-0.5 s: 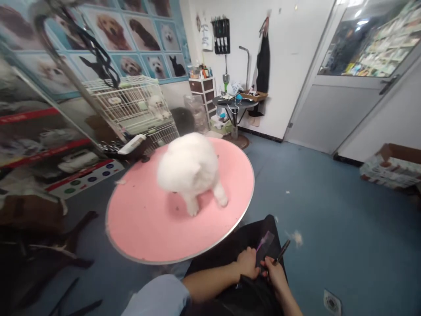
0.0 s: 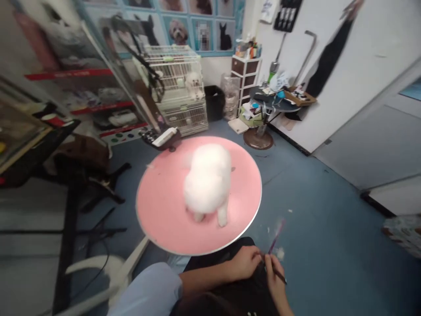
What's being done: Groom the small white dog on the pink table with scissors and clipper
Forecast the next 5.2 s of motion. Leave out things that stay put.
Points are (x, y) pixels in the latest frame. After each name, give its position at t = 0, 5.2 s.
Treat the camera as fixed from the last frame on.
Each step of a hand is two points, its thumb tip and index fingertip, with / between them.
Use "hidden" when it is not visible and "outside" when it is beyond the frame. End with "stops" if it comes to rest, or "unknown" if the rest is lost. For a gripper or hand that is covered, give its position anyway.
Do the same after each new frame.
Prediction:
silver grooming scissors: (276, 272) (216, 203)
purple grooming comb: (275, 239) (203, 204)
right hand: (264, 256)/(264, 262) (215, 199)/(206, 208)

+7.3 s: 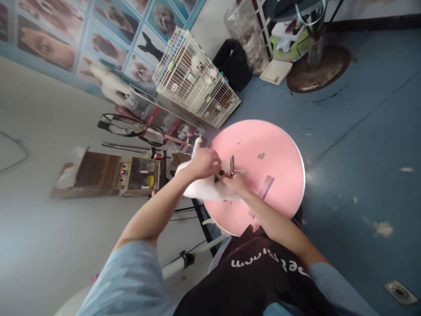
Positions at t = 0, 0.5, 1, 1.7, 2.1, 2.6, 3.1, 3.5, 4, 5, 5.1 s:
silver grooming scissors: (232, 170) (228, 166) (238, 200) (229, 199) (243, 211) (267, 206) (252, 194) (250, 197) (234, 208) (248, 206) (258, 202)
purple grooming comb: (262, 195) (262, 195) (262, 195) (262, 195) (262, 195) (256, 198) (237, 180) (239, 186) (230, 199) (244, 198) (252, 194)
small fluffy white dog: (205, 184) (208, 185) (216, 182) (214, 181) (213, 181) (213, 180) (212, 179) (211, 181) (206, 183) (208, 183) (211, 182)
left hand: (219, 164)/(220, 165) (219, 175)/(217, 170) (215, 175)/(213, 172) (215, 176)/(214, 173) (215, 174)/(217, 171) (215, 171)/(217, 168) (215, 168)/(216, 165) (215, 166)/(215, 163) (219, 162)/(216, 160) (212, 167)/(211, 163) (210, 169)/(210, 164)
right hand: (221, 177)/(225, 182) (219, 176)/(223, 179) (233, 213)/(233, 209) (231, 206)/(232, 200) (249, 205)/(247, 203) (271, 207)/(274, 207) (231, 190)/(232, 195) (234, 193)/(233, 197) (215, 198)/(213, 201) (237, 199)/(233, 202) (247, 197)/(243, 202)

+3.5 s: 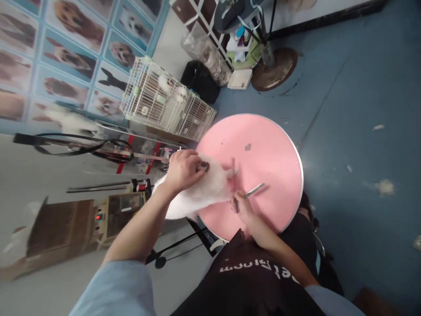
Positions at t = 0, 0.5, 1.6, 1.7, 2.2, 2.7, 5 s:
silver grooming scissors: (250, 193) (237, 212) (251, 205) (261, 197) (228, 201) (230, 200) (226, 192)
purple grooming comb: (234, 184) (228, 201) (244, 195) (251, 188) (258, 177) stops
left hand: (200, 168)/(201, 165) (204, 163)/(200, 162) (197, 170)/(196, 167) (196, 173)/(195, 168) (201, 176)/(203, 174) (208, 169)/(207, 173) (192, 171)/(194, 176)
right hand: (231, 194)/(232, 199) (211, 207)/(211, 212) (237, 200)/(235, 207) (247, 195)/(245, 203) (224, 219)/(225, 214) (227, 214)/(224, 209) (233, 207)/(227, 199)

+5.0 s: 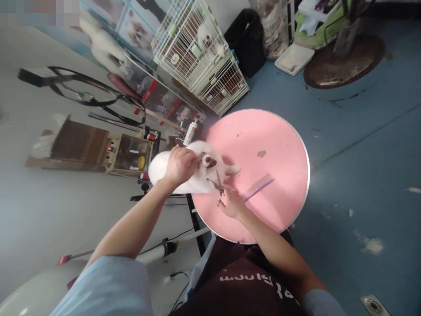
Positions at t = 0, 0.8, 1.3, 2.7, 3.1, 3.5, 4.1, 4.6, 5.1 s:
silver grooming scissors: (220, 186) (219, 186) (221, 187) (218, 197) (202, 201) (205, 201) (215, 197) (213, 195) (211, 193)
right hand: (220, 203)/(218, 192) (222, 202)/(221, 195) (221, 201)/(221, 197) (208, 210)/(213, 205) (190, 204)/(195, 206) (190, 204)/(196, 205) (216, 205)/(216, 202) (213, 198)/(214, 197) (212, 200)/(212, 198)

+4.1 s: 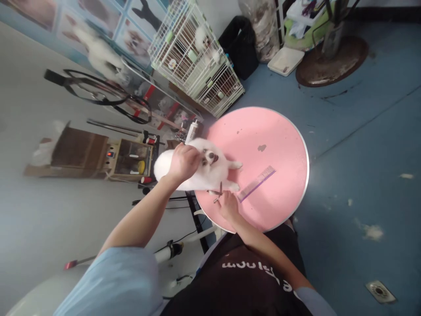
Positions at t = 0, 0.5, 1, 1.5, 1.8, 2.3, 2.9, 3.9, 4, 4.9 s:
silver grooming scissors: (219, 192) (217, 191) (215, 189) (216, 187) (219, 186) (220, 190) (219, 191) (226, 188) (228, 187) (222, 190)
right hand: (220, 200)/(220, 197) (217, 194)/(218, 192) (216, 195)/(216, 193) (217, 196)/(216, 193) (218, 196)/(218, 191) (216, 200)/(218, 194) (217, 201)/(219, 193) (225, 198)/(226, 192) (227, 197)/(227, 192) (216, 202)/(219, 198)

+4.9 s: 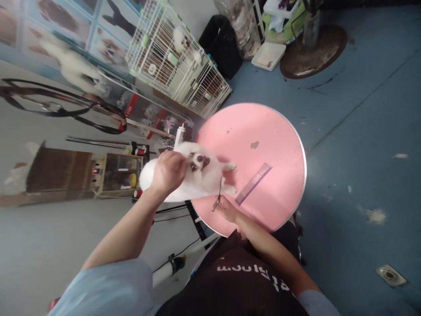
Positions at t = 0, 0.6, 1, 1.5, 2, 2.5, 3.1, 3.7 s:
silver grooming scissors: (219, 195) (221, 196) (221, 192) (222, 185) (222, 177) (223, 173) (211, 206) (209, 197)
left hand: (186, 161)/(184, 165) (184, 163)/(183, 167) (181, 167)/(180, 171) (176, 171)/(177, 173) (177, 173)/(178, 175) (178, 171)/(179, 173) (180, 165)/(180, 170) (186, 158)/(185, 162)
right hand: (213, 208)/(217, 204) (215, 209)/(217, 202) (217, 206)/(217, 201) (221, 200)/(222, 195) (229, 189)/(221, 181) (228, 186)/(222, 179) (208, 212)/(210, 206) (207, 202)/(211, 199)

